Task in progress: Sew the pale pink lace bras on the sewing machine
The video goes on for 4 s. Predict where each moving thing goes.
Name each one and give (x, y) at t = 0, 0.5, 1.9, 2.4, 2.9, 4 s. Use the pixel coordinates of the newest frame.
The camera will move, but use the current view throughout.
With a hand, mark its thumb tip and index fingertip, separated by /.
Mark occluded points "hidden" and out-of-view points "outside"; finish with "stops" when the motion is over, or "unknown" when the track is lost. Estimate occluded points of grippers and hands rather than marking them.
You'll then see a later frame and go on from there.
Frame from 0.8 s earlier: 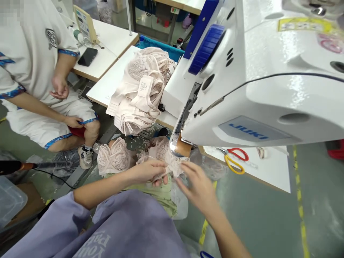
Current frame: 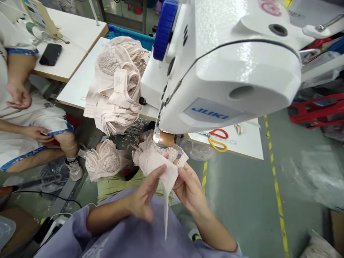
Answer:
pale pink lace bra piece: (160, 163) (155, 144) (158, 139) (159, 138) (158, 136) (174, 150)
left hand: (166, 212)/(163, 164) (160, 158)/(167, 143) (162, 153)/(165, 138) (160, 151)/(162, 138) (160, 150)/(163, 137) (170, 171)/(168, 150)
right hand: (177, 166)/(166, 163) (173, 137)/(175, 129) (171, 128)/(169, 125) unknown

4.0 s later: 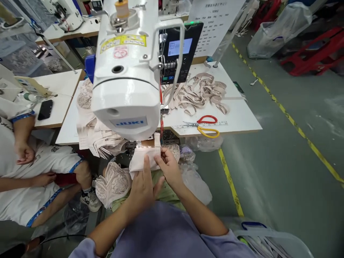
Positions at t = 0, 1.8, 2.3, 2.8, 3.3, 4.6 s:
pale pink lace bra piece: (149, 158) (175, 189) (168, 158) (161, 158) stops
pale pink lace bra piece: (112, 183) (112, 183) (112, 183) (113, 187) (131, 197) (157, 181)
left hand: (161, 177)/(147, 158) (150, 180)/(146, 170) (155, 175)/(153, 161) (99, 193)/(98, 198) (137, 198)/(135, 213) (151, 171)/(156, 164)
right hand: (155, 155)/(155, 153) (173, 208)/(165, 197) (183, 158)/(190, 152) (195, 132)/(195, 126) (144, 214)/(142, 200) (186, 212)/(179, 208)

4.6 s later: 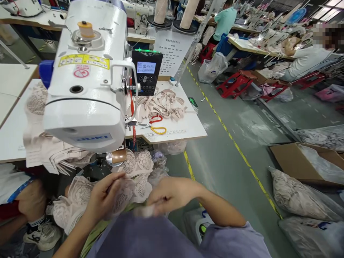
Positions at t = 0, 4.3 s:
pale pink lace bra piece: (128, 192) (123, 174)
left hand: (122, 183)/(127, 175) (108, 167)/(113, 164)
right hand: (153, 216)/(147, 215) (118, 139)/(120, 141)

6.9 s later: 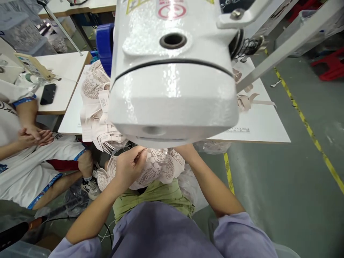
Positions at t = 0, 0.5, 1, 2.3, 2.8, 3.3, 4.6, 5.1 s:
pale pink lace bra piece: (160, 165) (160, 164) (162, 164) (162, 177) (153, 179) (151, 179) hidden hidden
left hand: (143, 152)/(146, 153) (145, 150)/(144, 156) (148, 149)/(141, 158) (126, 168)/(128, 165) (153, 189)/(152, 182) (151, 189)/(150, 188) unknown

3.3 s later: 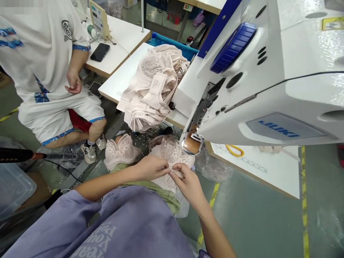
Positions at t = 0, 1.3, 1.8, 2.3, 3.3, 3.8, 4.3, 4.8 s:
pale pink lace bra piece: (172, 163) hidden hidden (156, 193) (191, 166) (190, 165) (188, 167) (193, 162)

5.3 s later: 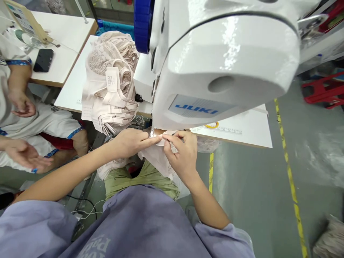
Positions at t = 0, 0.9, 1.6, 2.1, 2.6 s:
pale pink lace bra piece: (160, 156) (170, 150) (173, 150) (171, 150) (167, 149)
left hand: (142, 139)/(159, 139) (152, 143)/(159, 136) (151, 144)/(158, 137) (151, 142)/(159, 134) (150, 139)/(150, 133)
right hand: (167, 141)/(163, 136) (172, 132)/(172, 135) (173, 133)/(170, 134) (172, 132)/(172, 135) (172, 135)/(173, 133)

